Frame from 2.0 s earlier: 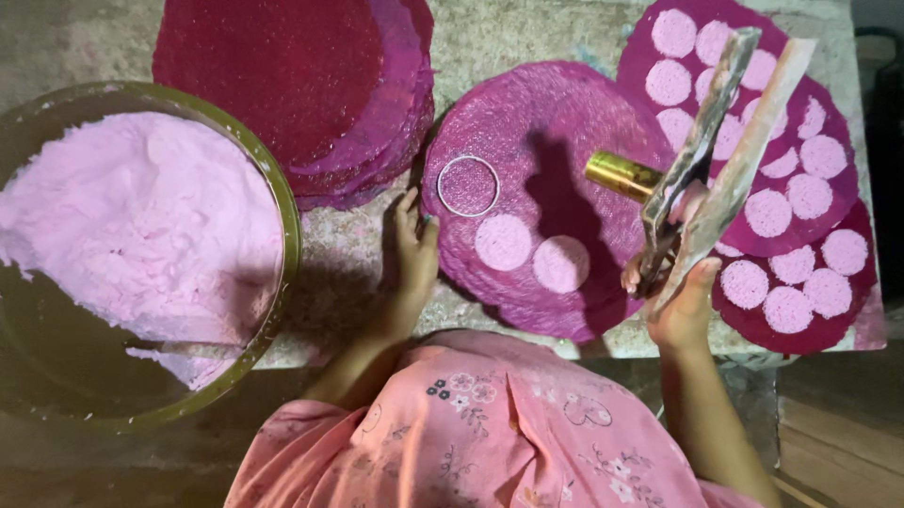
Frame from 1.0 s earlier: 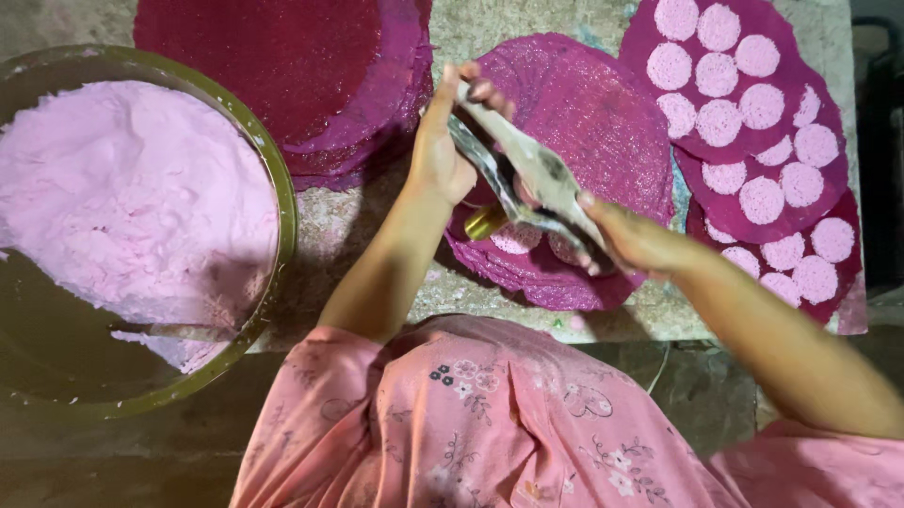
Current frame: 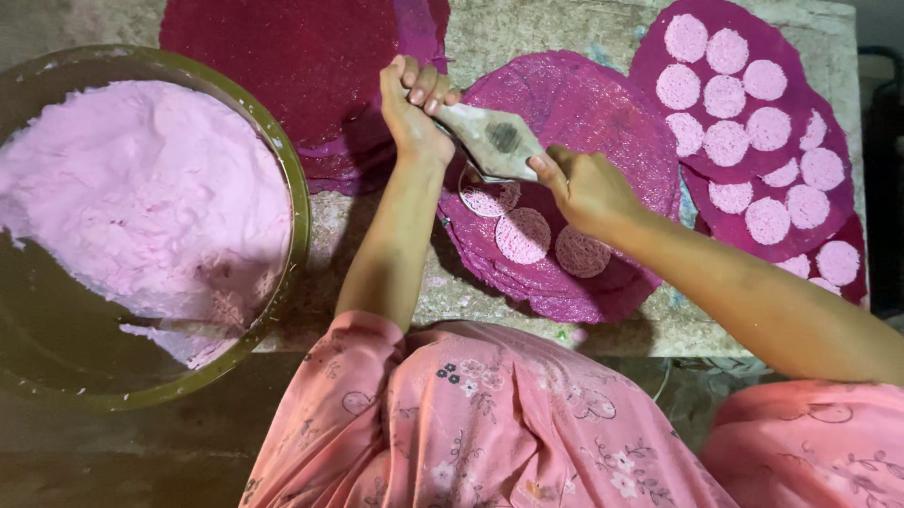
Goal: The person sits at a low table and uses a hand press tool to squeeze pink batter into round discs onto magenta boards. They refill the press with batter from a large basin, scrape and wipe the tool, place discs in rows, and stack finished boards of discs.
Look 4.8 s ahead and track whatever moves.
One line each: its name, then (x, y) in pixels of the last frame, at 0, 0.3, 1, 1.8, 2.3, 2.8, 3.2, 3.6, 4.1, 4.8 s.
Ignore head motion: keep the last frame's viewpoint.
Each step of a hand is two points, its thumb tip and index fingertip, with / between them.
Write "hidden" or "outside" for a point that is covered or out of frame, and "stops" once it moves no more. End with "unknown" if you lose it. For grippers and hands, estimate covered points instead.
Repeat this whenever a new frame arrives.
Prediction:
metal hand press with brass barrel: (497, 144) (523, 159) (649, 173) (671, 195) (668, 202) (421, 269) (279, 447) (116, 355) outside outside
flat metal batter knife: (186, 327) (186, 327) (186, 327) (186, 327) (186, 327) (186, 327) (186, 327) (186, 327) (143, 329) (159, 297)
left hand: (398, 56)/(409, 85) (425, 83)/(436, 106) (515, 213)/(516, 186) (484, 223)/(505, 204) (489, 213)/(515, 183) (439, 322)/(459, 273) (274, 410)/(280, 398) (62, 387)/(114, 359) (53, 321)/(30, 308) (21, 317)/outside
right hand: (536, 159)/(545, 174) (568, 166)/(579, 195) (708, 212)/(646, 226) (715, 244)/(652, 254) (708, 253)/(646, 258) (511, 324)/(529, 255) (280, 469)/(296, 423) (283, 278)/(272, 265) (196, 336)/(188, 311) (210, 291)/(184, 276)

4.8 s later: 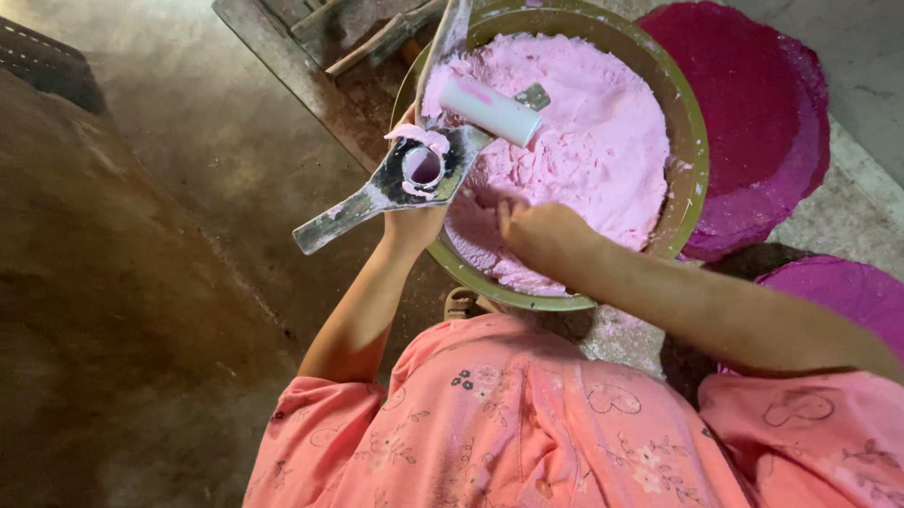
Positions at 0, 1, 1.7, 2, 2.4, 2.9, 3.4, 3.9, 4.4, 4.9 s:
metal hand press with brass barrel: (429, 150) (527, 190) (500, 112) (506, 118) (540, 175) (532, 175) (533, 164) (527, 154) (489, 114) (496, 108)
flat metal batter knife: (494, 209) (627, 221) (615, 202) (577, 224) (637, 204) (674, 204) (658, 215) (641, 192) (583, 147) (558, 173)
left hand: (461, 160)/(429, 109) (526, 209)/(541, 150) (505, 143)/(511, 103) (502, 133)/(499, 73) (532, 197)/(548, 141) (529, 202)/(547, 165) (519, 198)/(546, 137) (526, 177)/(549, 114) (505, 139)/(500, 108) (516, 139)/(508, 98)
right hand: (523, 233)/(511, 206) (611, 240)/(593, 215) (610, 230)/(605, 197) (593, 244)/(586, 208) (589, 232)/(593, 210) (620, 229)/(624, 213) (616, 226)/(617, 210) (661, 231)/(644, 201) (607, 207)/(596, 161) (573, 210)/(567, 167)

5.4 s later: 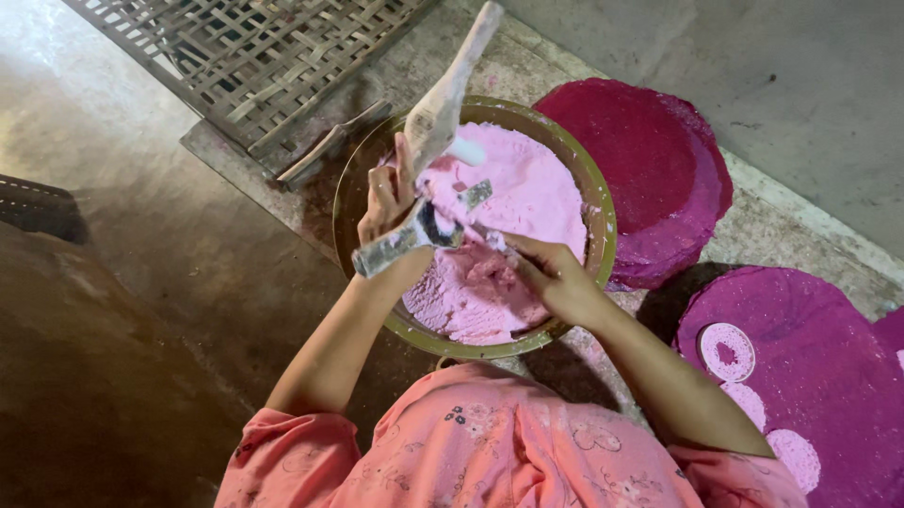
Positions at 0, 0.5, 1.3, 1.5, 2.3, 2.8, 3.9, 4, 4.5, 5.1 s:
metal hand press with brass barrel: (431, 195) (388, 184) (388, 174) (481, 242) (845, 476) outside (867, 342) (867, 343) (880, 369) outside
flat metal batter knife: (487, 236) (493, 310) stops
left hand: (426, 199)/(400, 145) (420, 183)/(381, 141) (408, 217)/(407, 191) (476, 293)/(497, 258) (781, 506)/(791, 480) (832, 304)/outside (789, 225)/(823, 233) (788, 219)/(830, 236) (700, 346)/(719, 301) (696, 380)/(734, 307)
right hand: (517, 264)/(497, 237) (510, 259)/(493, 229) (511, 255)/(494, 234) (575, 230)/(560, 173) outside/(902, 469) outside/(829, 469) (892, 422)/(813, 428) (903, 425)/(813, 417) outside/(834, 397) outside/(864, 461)

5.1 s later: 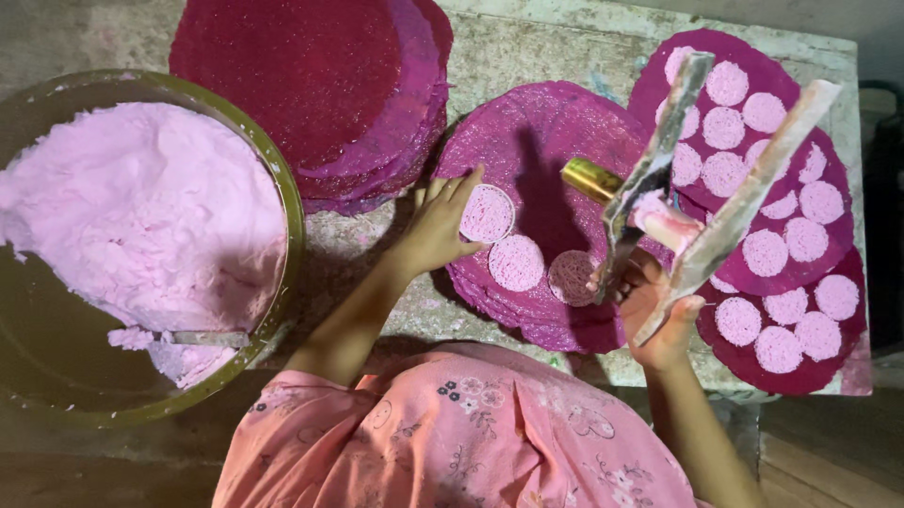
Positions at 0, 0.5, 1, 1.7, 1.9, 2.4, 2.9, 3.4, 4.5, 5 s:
metal hand press with brass barrel: (657, 214) (693, 193) (362, 67) (356, 104) (356, 104) (356, 104) hidden hidden hidden hidden
white plastic ring mold: (484, 214) (466, 177) (387, 270) (408, 254) (395, 260) (382, 303) (468, 276) (532, 191) (561, 211) (543, 179)
basket tray stacked with magenta mesh mats: (557, 214) (557, 214) (557, 214) (539, 212) (540, 215) (441, 76) (412, 100) stops
left hand: (485, 249)/(477, 163) (468, 225)/(442, 140) (400, 303)/(346, 241) (417, 289)/(385, 221) (404, 295)/(364, 229) (399, 335)/(354, 279) (471, 312)/(451, 235) (536, 222)/(532, 174) (560, 189)/(572, 202) (538, 171)/(549, 175)
right hand: (701, 305)/(624, 248) (721, 282)/(643, 226) (366, 119)/(413, 75) (644, 243)/(639, 230) (646, 248)/(643, 226) (564, 139)/(555, 119) (501, 118)/(497, 102) (527, 215)/(530, 205) (561, 200)/(556, 196) (528, 229)/(533, 224)

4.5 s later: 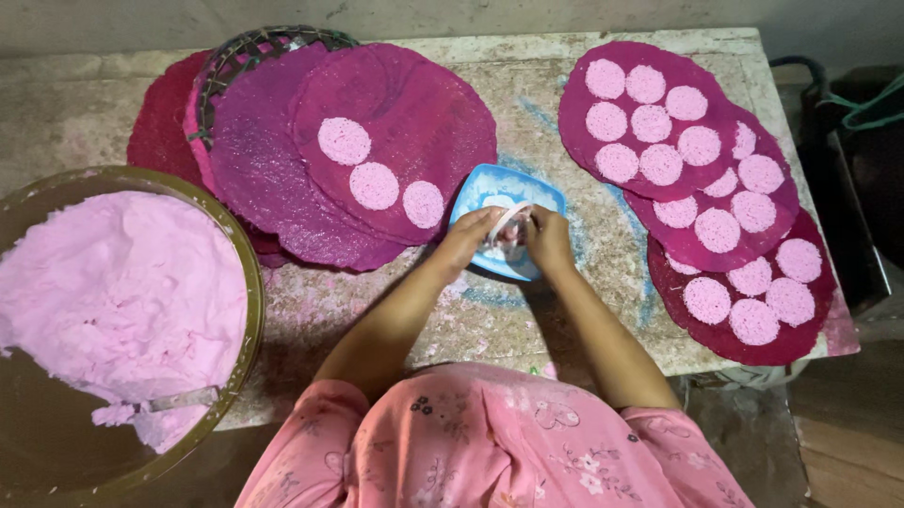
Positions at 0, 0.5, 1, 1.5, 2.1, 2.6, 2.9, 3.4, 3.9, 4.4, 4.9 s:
white plastic ring mold: (508, 224) (486, 198) (495, 216) (506, 211) (495, 204) (552, 185) (521, 157) (580, 183) (593, 195) (652, 212) (614, 215)
basket tray stacked with magenta mesh mats: (356, 148) (356, 148) (356, 148) (356, 148) (356, 148) (356, 148) (357, 146) (338, 140) (336, 141) (374, 79) (487, 223)
left hand: (500, 204)/(515, 214) (479, 192)/(491, 193) (488, 199)/(496, 196) (500, 205)/(512, 202) (496, 205)/(510, 207) (320, 188)/(286, 166) (306, 127)/(280, 121) (260, 99)/(250, 81) (255, 120)/(241, 107) (269, 136)/(236, 94) (441, 305)/(418, 267)
right hand: (508, 214)/(503, 212) (486, 247)/(490, 241) (508, 255)/(496, 234) (511, 238)/(509, 229) (512, 240)/(509, 230) (548, 196)/(549, 194) (523, 176)/(523, 171) (577, 202)/(578, 195) (592, 214)/(593, 205) (656, 222)/(659, 220) (607, 249)/(606, 241)

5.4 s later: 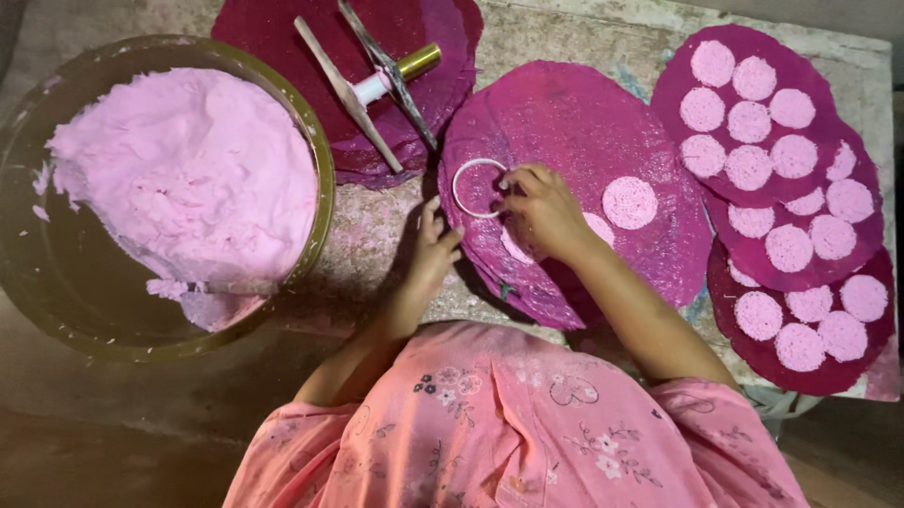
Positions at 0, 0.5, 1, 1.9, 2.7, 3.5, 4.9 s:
metal hand press with brass barrel: (379, 85) (379, 85) (427, 44) (598, 228) (565, 195) (547, 181) (589, 169)
white plastic ring mold: (482, 188) (495, 207) (508, 226) stops
left hand: (463, 226)/(447, 197) (492, 252)/(480, 249) (486, 255)/(469, 245) (475, 148)/(496, 115) (460, 112)/(474, 107) (443, 92)/(463, 99) (505, 104)/(519, 89)
right hand: (513, 217)/(499, 204) (375, 147)/(404, 55) (439, 89)/(429, 74) (685, 244)/(646, 266) (613, 210)/(614, 255) (596, 204)/(593, 241) (652, 197)/(602, 206)

